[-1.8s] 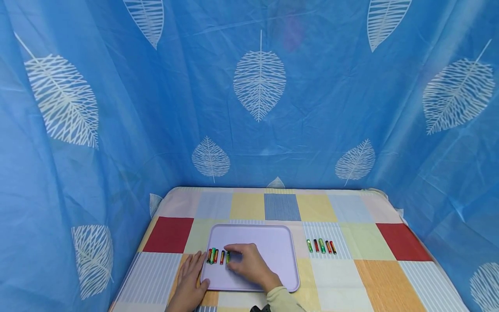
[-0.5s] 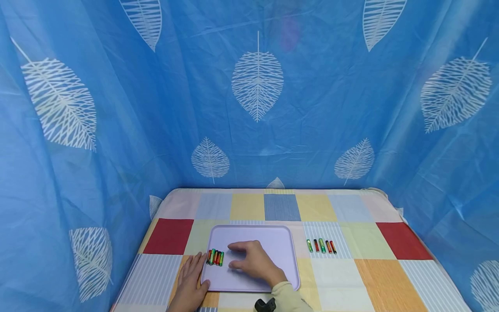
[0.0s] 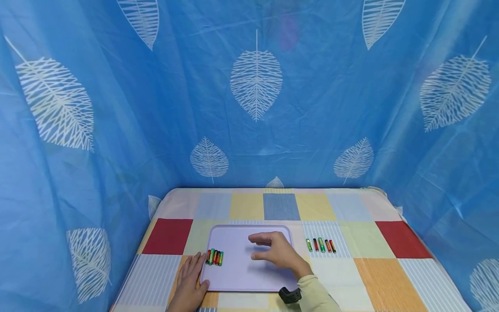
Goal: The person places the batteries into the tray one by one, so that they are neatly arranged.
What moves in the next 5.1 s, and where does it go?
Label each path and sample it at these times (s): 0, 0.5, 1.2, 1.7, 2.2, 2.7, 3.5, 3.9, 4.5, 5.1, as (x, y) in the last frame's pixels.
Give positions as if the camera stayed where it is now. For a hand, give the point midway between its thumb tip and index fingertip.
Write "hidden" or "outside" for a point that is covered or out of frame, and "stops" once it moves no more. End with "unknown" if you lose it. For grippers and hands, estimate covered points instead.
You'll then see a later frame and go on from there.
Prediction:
red battery: (332, 246) (332, 246) (332, 246) (332, 246) (333, 246) (333, 246) (328, 244) (305, 244) (278, 244) (255, 245)
right hand: (251, 250) (280, 245) (322, 244) (332, 246) (331, 247) (332, 247) (327, 244) (305, 244) (278, 247) (254, 247)

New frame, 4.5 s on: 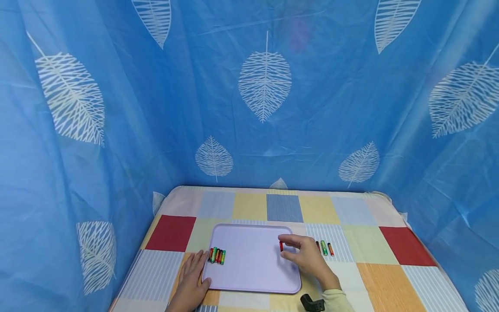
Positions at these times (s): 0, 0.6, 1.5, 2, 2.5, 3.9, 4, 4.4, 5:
red battery: (281, 245) (258, 244) (228, 254) stops
right hand: (281, 248) (257, 247) (226, 256) (223, 258) (231, 254) (312, 249) (318, 249) (333, 250) (330, 249)

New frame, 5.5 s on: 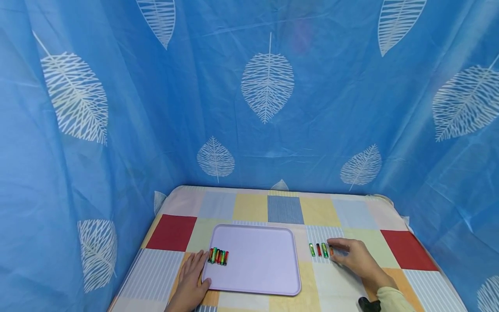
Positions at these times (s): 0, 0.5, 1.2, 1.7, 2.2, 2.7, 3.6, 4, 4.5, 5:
orange and black battery: (331, 251) (322, 251) (298, 250) (278, 251) (255, 250) (239, 254) (229, 257) stops
right hand: (330, 252) (322, 251) (298, 250) (277, 252) (255, 251) (239, 255) (226, 258) (226, 259) (233, 258) (250, 252)

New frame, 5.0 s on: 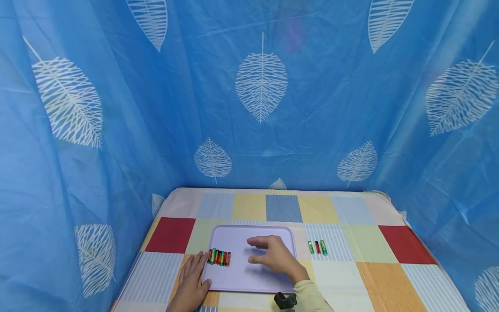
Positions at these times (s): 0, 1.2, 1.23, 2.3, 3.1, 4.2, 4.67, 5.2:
large green battery: (323, 248) (323, 248) (323, 248) (323, 248) (325, 247) (290, 248) (267, 249) (248, 255)
right hand: (249, 252) (302, 249) (303, 249) (325, 247) (325, 248) (291, 249) (267, 250) (248, 255)

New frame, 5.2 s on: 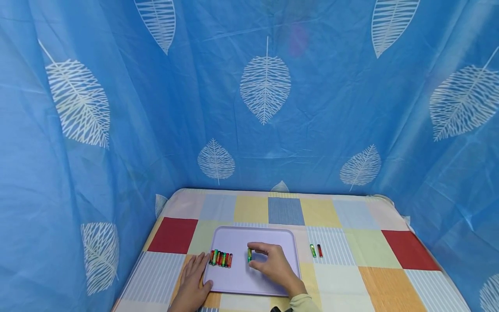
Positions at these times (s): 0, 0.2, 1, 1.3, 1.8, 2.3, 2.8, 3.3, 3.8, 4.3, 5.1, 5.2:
large green battery: (249, 256) (242, 258) (233, 259) stops
red and black battery: (320, 250) (320, 250) (320, 250) (320, 250) (320, 250) (320, 250) (320, 250) (320, 250) (319, 250) (319, 249) (304, 253) (299, 253)
right hand: (249, 256) (242, 260) (231, 260) (233, 259) (249, 255) (278, 254) (307, 250) (323, 251) (319, 249) (319, 250) (305, 253) (301, 253)

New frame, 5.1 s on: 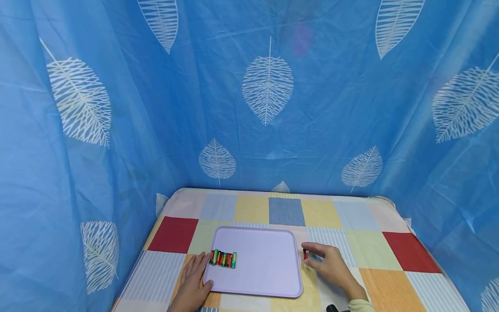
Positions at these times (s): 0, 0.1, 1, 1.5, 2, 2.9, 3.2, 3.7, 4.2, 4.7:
red and black battery: (305, 255) (301, 255) (256, 256) (240, 259) stops
right hand: (306, 254) (302, 255) (256, 257) (239, 261) (235, 260) (255, 258) (268, 258) (292, 256) (314, 255) (318, 252)

